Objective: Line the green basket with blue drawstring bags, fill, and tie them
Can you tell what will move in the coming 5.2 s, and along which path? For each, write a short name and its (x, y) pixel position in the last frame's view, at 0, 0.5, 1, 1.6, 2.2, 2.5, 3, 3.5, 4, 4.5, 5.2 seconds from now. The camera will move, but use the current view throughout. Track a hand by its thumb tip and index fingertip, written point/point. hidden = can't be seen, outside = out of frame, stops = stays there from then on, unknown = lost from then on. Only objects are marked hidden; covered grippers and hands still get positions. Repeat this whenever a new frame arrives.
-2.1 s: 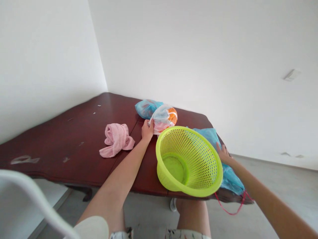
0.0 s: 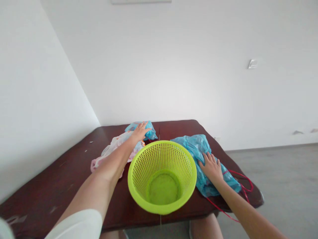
blue drawstring bag: (144, 130) (143, 129) (147, 118) (114, 117) hidden hidden hidden hidden hidden hidden outside
left hand: (145, 137)/(151, 131) (144, 128)/(144, 128) (133, 97)/(133, 99) (107, 81)/(109, 89) outside unknown
right hand: (200, 161)/(203, 154) (200, 161)/(203, 154) (200, 161)/(203, 154) (200, 160)/(206, 151) (243, 164)/(230, 156) unknown

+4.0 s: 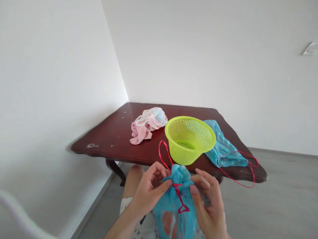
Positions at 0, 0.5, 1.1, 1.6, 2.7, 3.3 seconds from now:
blue drawstring bag: (176, 202) (179, 200) (182, 206) (187, 197) (169, 185) (168, 181)
left hand: (173, 181)/(164, 179) (167, 172)/(167, 178) (178, 187)/(169, 190) (162, 184)/(160, 183) (158, 179)/(157, 187) (152, 168)/(146, 179)
right hand: (192, 186)/(193, 174) (199, 182)/(198, 189) (196, 183)/(194, 188) (202, 179)/(200, 183) (199, 177)/(198, 179) (225, 175)/(228, 172)

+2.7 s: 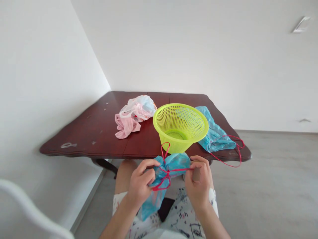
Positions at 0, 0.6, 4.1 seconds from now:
blue drawstring bag: (161, 181) (159, 176) (160, 190)
left hand: (148, 175)/(147, 185) (142, 164)/(134, 177) unknown
right hand: (192, 167)/(191, 169) (219, 162)/(221, 159) (194, 182)/(191, 177)

